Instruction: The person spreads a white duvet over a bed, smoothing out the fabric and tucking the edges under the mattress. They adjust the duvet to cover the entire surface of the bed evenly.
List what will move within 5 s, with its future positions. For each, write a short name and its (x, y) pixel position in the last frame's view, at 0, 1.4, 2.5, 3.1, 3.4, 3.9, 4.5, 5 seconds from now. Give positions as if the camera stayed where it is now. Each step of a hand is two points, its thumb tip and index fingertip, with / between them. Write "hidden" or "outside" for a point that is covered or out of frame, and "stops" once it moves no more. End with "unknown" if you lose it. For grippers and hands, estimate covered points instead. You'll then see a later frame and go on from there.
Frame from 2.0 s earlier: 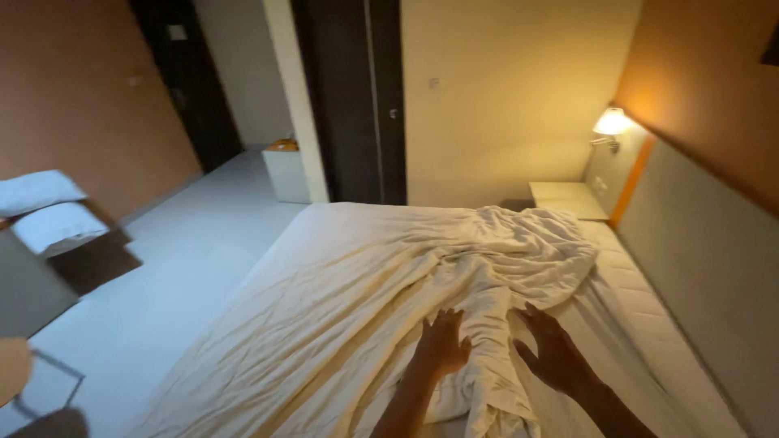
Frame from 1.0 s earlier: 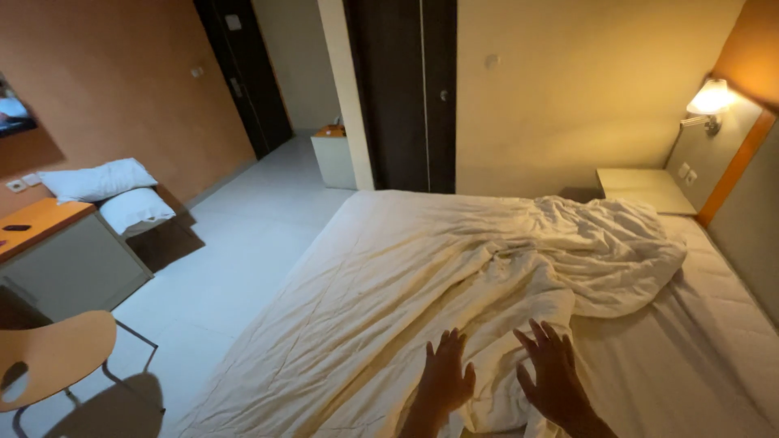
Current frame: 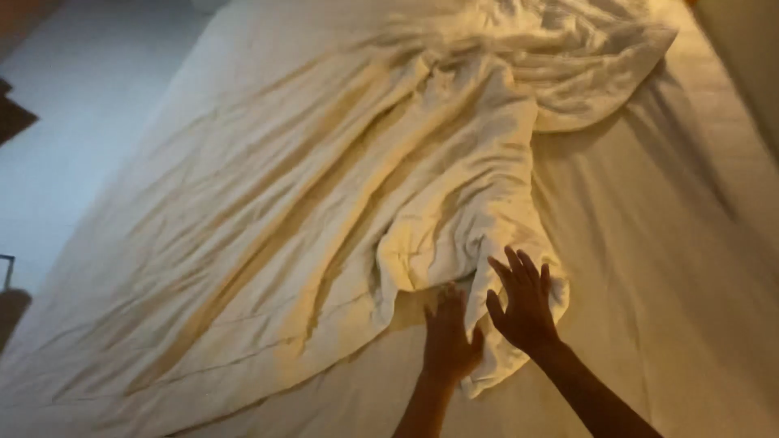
white duvet: (353, 140) (364, 188) (354, 159) (355, 185) (360, 205) (369, 223) (375, 216) (387, 172)
left hand: (479, 328)/(459, 288) (482, 298)/(477, 275) (465, 285)/(462, 265) (474, 332)/(473, 311) (484, 359)/(481, 336) (497, 389)/(496, 363) (480, 337)/(454, 308) (462, 282)/(436, 253)
right hand: (492, 295)/(492, 259) (494, 276)/(496, 254) (475, 263)/(486, 238) (484, 303)/(497, 280) (491, 332)/(497, 308) (508, 361)/(515, 336) (498, 324)/(512, 290) (479, 259)/(490, 230)

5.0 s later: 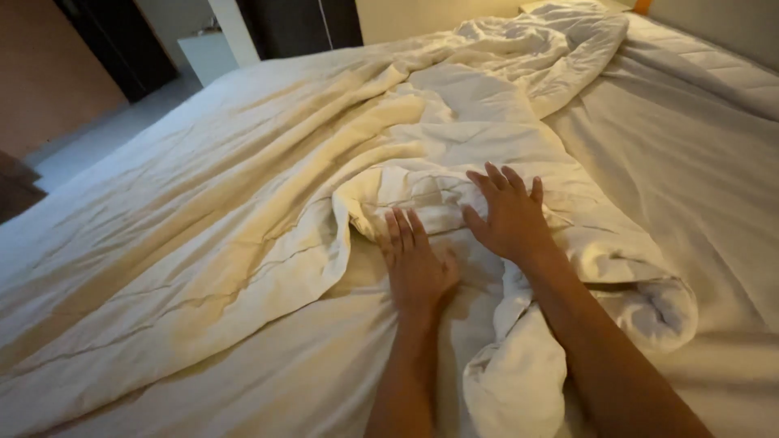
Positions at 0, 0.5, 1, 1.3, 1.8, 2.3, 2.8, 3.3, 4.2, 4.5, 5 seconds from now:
white duvet: (341, 128) (337, 98) (328, 86) (341, 94) (353, 99) (349, 107) (344, 124) (327, 122) (289, 120) (297, 125) (281, 133)
left hand: (450, 256)/(407, 214) (447, 194)/(408, 171) (452, 200)/(430, 186) (483, 216)/(443, 206) (471, 260)/(444, 234) (481, 280)/(447, 261) (471, 279)/(450, 283) (479, 290)/(454, 295) (398, 307)/(376, 265) (347, 300)/(335, 256) (318, 290)/(293, 269)
right hand: (466, 212)/(474, 172) (465, 211)/(473, 177) (471, 229)/(480, 192) (487, 245)/(490, 204) (515, 269)/(489, 244) (512, 285)/(491, 259) (508, 286)/(501, 269) (522, 292)/(514, 277) (409, 307)/(403, 259) (352, 301)/(346, 259) (320, 308)/(330, 258)

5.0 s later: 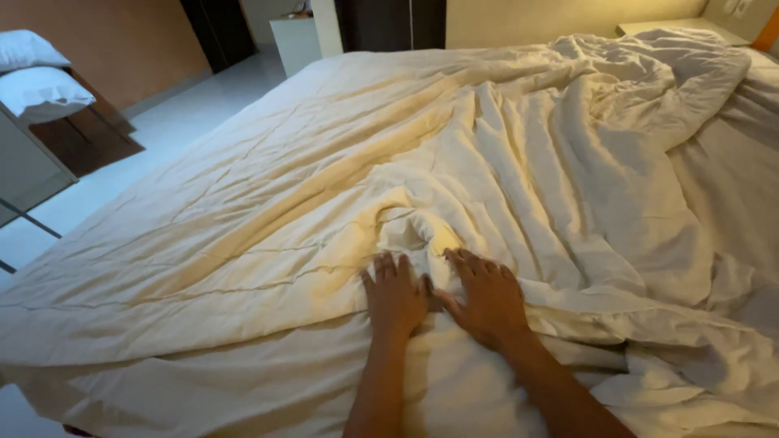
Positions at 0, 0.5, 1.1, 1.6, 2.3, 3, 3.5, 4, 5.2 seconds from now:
white duvet: (420, 134) (426, 141) (427, 163) (435, 168) (450, 174) (451, 174) (426, 154) (409, 164) (401, 179)
left hand: (422, 277)/(399, 255) (420, 300)/(412, 282) (413, 349)/(411, 332) (416, 363)/(407, 346) (418, 414)/(408, 393) (375, 370)/(357, 342) (303, 330)/(282, 305) (258, 321)/(205, 328) (246, 357)/(232, 358)
right hand: (439, 292)/(451, 250) (450, 304)/(448, 280) (472, 334)/(478, 324) (496, 355)/(506, 347) (535, 405)/(549, 396) (415, 384)/(401, 343) (347, 391)/(351, 338) (333, 424)/(339, 344) (350, 411)/(346, 388)

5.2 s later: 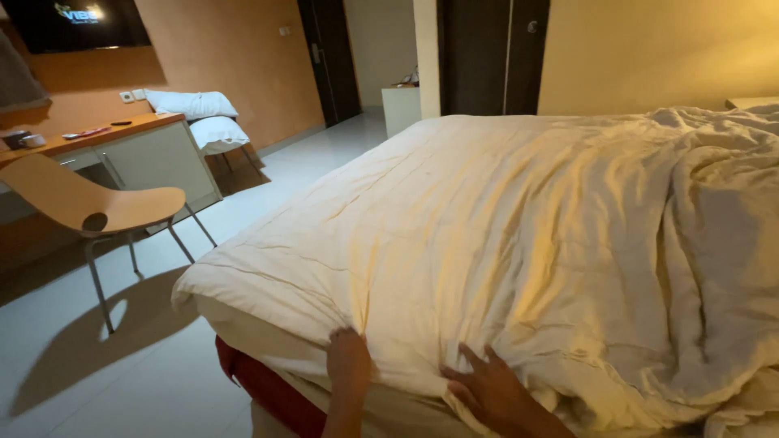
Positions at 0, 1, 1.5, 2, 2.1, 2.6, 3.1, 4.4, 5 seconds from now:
white duvet: (511, 201) (554, 202) (569, 204) (567, 205) (574, 206) (592, 201) (577, 210) (588, 206) (588, 207)
left hand: (361, 333)/(349, 333) (430, 343)/(413, 324) (558, 353)/(515, 318) (544, 373)/(521, 340) (552, 371)/(537, 337) (542, 358)/(547, 344) (537, 369)/(536, 355) (615, 375)/(569, 328) (627, 372)/(579, 327)
right hand: (451, 387)/(446, 371) (536, 347)/(533, 314) (615, 345)/(609, 316) (617, 387)/(604, 353) (618, 382)/(608, 353) (646, 355)/(641, 354) (662, 378)/(655, 363) (653, 377)/(652, 349) (675, 385)/(670, 360)

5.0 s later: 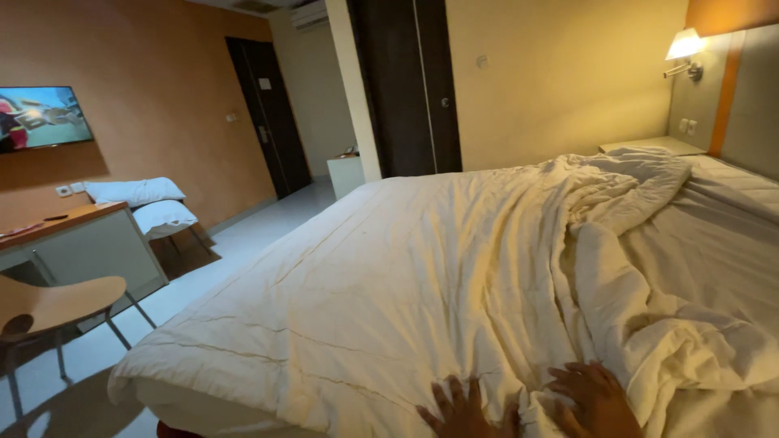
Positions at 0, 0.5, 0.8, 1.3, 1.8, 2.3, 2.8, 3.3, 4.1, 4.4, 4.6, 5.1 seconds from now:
white duvet: (463, 255) (459, 255) (467, 255) (482, 261) (488, 253) (495, 257) (495, 255) (505, 253) (518, 242) (517, 254) (516, 253) (543, 259)
left hand: (514, 401)/(465, 364) (510, 398)/(462, 367) (512, 404)/(466, 366) (497, 415)/(456, 389) (471, 418)/(451, 396) (468, 420)/(452, 400) (464, 435)/(449, 412) (492, 424)/(466, 394) (653, 405)/(594, 355) (653, 416)/(605, 375) (646, 413)/(610, 392) outside/(672, 407)
right hand: (558, 407)/(552, 383) (569, 397)/(561, 382) (570, 403)/(559, 384) (535, 427)/(525, 398) (514, 427)/(507, 400) (526, 429)/(516, 397) (532, 422)/(533, 407) (571, 384)/(561, 365) (630, 352)/(621, 331) (631, 354)/(635, 340) (643, 361)/(648, 350) (698, 399)/(693, 371)

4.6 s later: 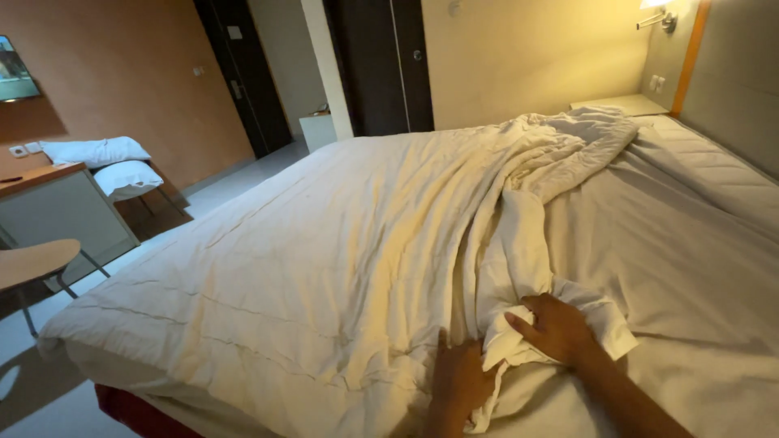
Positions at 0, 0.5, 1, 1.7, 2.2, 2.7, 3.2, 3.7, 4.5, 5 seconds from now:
white duvet: (414, 217) (427, 223) (430, 240) (428, 233) (424, 235) (453, 227) (439, 224) (430, 226) (399, 222) (388, 220)
left hand: (505, 363)/(483, 344) (536, 393)/(515, 359) (529, 409)/(516, 395) (533, 424)/(522, 389) (538, 418)/(520, 374) (577, 365)/(537, 325) (578, 368)/(560, 353) (583, 379)/(573, 359) (472, 317)/(466, 287) (364, 326)/(361, 298)
right hand: (511, 318)/(525, 307) (542, 352)/(548, 327) (557, 376)/(558, 354) (562, 384)/(563, 357) (569, 384)/(559, 350) (578, 377)/(586, 321) (603, 391)/(602, 326) (614, 375)/(600, 333) (504, 304)/(498, 269) (387, 323)/(383, 287)

